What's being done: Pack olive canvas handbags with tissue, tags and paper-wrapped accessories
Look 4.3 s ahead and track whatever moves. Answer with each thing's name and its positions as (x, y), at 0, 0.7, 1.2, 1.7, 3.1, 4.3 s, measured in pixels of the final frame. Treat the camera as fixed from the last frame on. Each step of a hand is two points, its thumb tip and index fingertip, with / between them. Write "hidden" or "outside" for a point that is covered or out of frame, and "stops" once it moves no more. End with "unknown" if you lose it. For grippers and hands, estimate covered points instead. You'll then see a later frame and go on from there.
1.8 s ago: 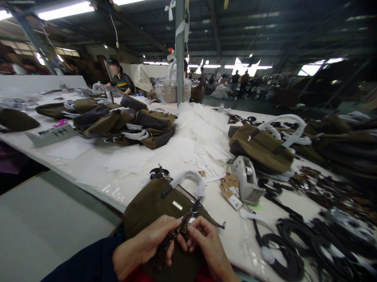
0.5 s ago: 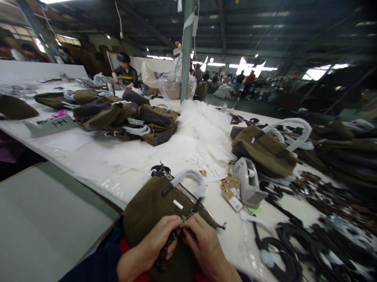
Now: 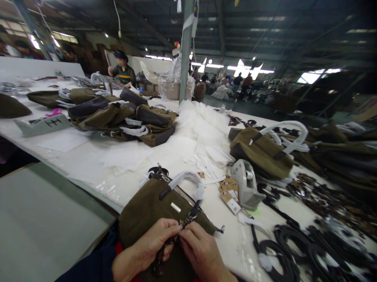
olive canvas handbag: (159, 219) (159, 219) (159, 219) (159, 219) (159, 219) (166, 231)
brown beaded bag charm: (174, 237) (184, 229) (184, 228) hidden hidden (181, 217)
white tissue sheet: hidden (212, 156) (208, 161) (192, 239) (185, 271) (175, 254)
right hand: (184, 239)/(177, 237) (219, 161)/(218, 158) (234, 162)/(232, 167) (215, 213)/(221, 220) outside (199, 220)/(208, 238)

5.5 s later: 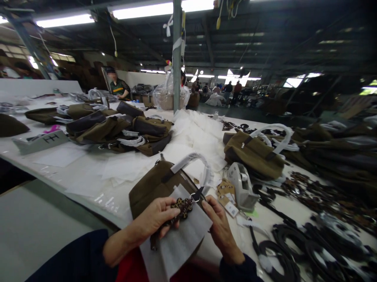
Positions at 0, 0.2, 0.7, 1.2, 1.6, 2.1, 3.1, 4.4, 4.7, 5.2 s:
olive canvas handbag: (162, 200) (170, 199) (173, 200) (175, 202) (172, 205) stops
brown beaded bag charm: (178, 211) (181, 216) (184, 215) (187, 213) (186, 212) (185, 214) (174, 217) (159, 206) (157, 206) (156, 205)
white tissue sheet: (177, 237) (172, 239) (172, 235) (173, 232) (172, 228) (172, 229) (171, 212) (167, 209) stops
left hand: (182, 211)/(182, 215) (187, 212)/(184, 214) (191, 213)/(188, 210) (192, 212)/(191, 207) (189, 214)/(191, 211) (187, 216)/(189, 214) (171, 219)/(173, 223) (183, 225)/(186, 218) (184, 226)/(184, 218) (183, 225)/(184, 216)
right hand: (204, 203)/(203, 209) (202, 209)/(205, 217) (195, 201)/(199, 204) (197, 202)/(197, 203) (197, 203)/(197, 205) (195, 218)/(194, 214) (190, 215)/(191, 217) (191, 212)/(191, 213) (191, 210)/(190, 210) (188, 204)/(187, 205)

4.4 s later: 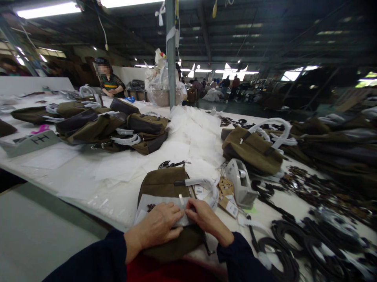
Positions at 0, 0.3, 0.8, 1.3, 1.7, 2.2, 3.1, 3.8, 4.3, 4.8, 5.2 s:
olive canvas handbag: (168, 207) (168, 207) (168, 207) (168, 207) (168, 207) (168, 207) (168, 207) (168, 207) (161, 200) stops
left hand: (180, 226)/(183, 219) (181, 227)/(181, 218) (180, 227)/(181, 217) (181, 222)/(183, 216) (184, 212)/(184, 216) (185, 208)/(184, 215) (182, 218)/(187, 218) (184, 221)/(187, 223) (176, 214)/(178, 214) stops
right hand: (188, 212)/(188, 213) (189, 209)/(188, 210) (185, 204)/(184, 205) (188, 216)/(189, 219) (190, 215)/(188, 214) (187, 235)/(182, 217) (188, 229)/(183, 214) (193, 230)/(187, 216) (188, 215)/(182, 206) (249, 190)/(247, 188) (249, 188)/(248, 190)

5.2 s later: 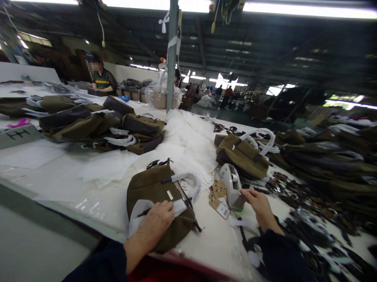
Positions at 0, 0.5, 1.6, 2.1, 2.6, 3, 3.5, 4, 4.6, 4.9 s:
olive canvas handbag: (159, 204) (159, 204) (159, 204) (159, 204) (159, 204) (159, 204) (159, 204) (159, 204) (152, 207) (152, 210)
piece of clear tape: (239, 192) (244, 202) (175, 209) (174, 209) hidden hidden hidden hidden hidden hidden
left hand: (171, 217)/(173, 218) (171, 216)/(173, 217) (167, 215)/(170, 217) (166, 216)/(170, 218) (166, 217)/(169, 219) (166, 213)/(166, 217) (169, 209)/(168, 213) (169, 210)/(169, 215) (148, 214)/(154, 204) (157, 222)/(157, 212)
right hand: (240, 190)/(239, 193) (247, 201)/(247, 204) (175, 208)/(177, 212) (174, 212)/(177, 215) (173, 213)/(181, 221) (180, 211)/(183, 213) (175, 208)/(171, 205) (176, 209)/(173, 206) (157, 209)/(156, 208) (160, 205)/(158, 207)

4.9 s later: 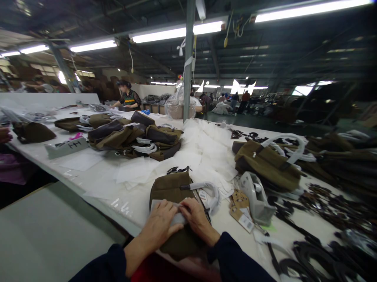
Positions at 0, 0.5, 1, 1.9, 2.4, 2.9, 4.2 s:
olive canvas handbag: (175, 210) (175, 210) (175, 210) (175, 210) (175, 210) (175, 210) (181, 202)
white tissue sheet: (172, 216) (172, 216) (170, 218) (166, 224) (168, 224) (173, 225) (187, 216)
left hand: (179, 225)/(179, 214) (170, 216)/(172, 216) (165, 218)/(168, 211) (154, 228)/(158, 231) (162, 224)/(156, 228) (159, 230)/(160, 225) (185, 222)/(183, 214)
right hand: (181, 208)/(180, 210) (181, 209)/(180, 212) (177, 218)/(181, 218) (175, 221)/(177, 222) (179, 229)/(177, 228) unknown

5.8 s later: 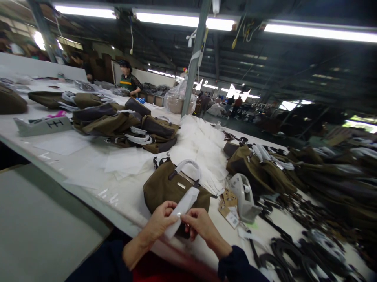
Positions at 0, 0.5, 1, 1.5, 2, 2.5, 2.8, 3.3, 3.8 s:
olive canvas handbag: (173, 196) (173, 196) (173, 196) (173, 196) (180, 197) (183, 208) (184, 208) (194, 198) (197, 199)
white tissue sheet: (181, 211) (180, 211) (181, 213) (183, 211) (184, 208) (194, 218) (197, 216) (207, 211) (206, 213)
left hand: (181, 218)/(178, 208) (178, 212)/(179, 207) (180, 213)/(178, 212) (176, 216)/(176, 209) (160, 181)/(157, 176) (161, 200)/(158, 198) (163, 188)/(160, 189) (162, 187)/(163, 183) (164, 187)/(164, 184)
right hand: (181, 214)/(186, 224) (189, 215)/(187, 211) (181, 219)/(178, 216) (192, 221)/(186, 207) (209, 204)/(209, 215) (214, 206)/(211, 211) (212, 199)/(209, 197) (227, 197)/(225, 191) (237, 193)/(237, 184)

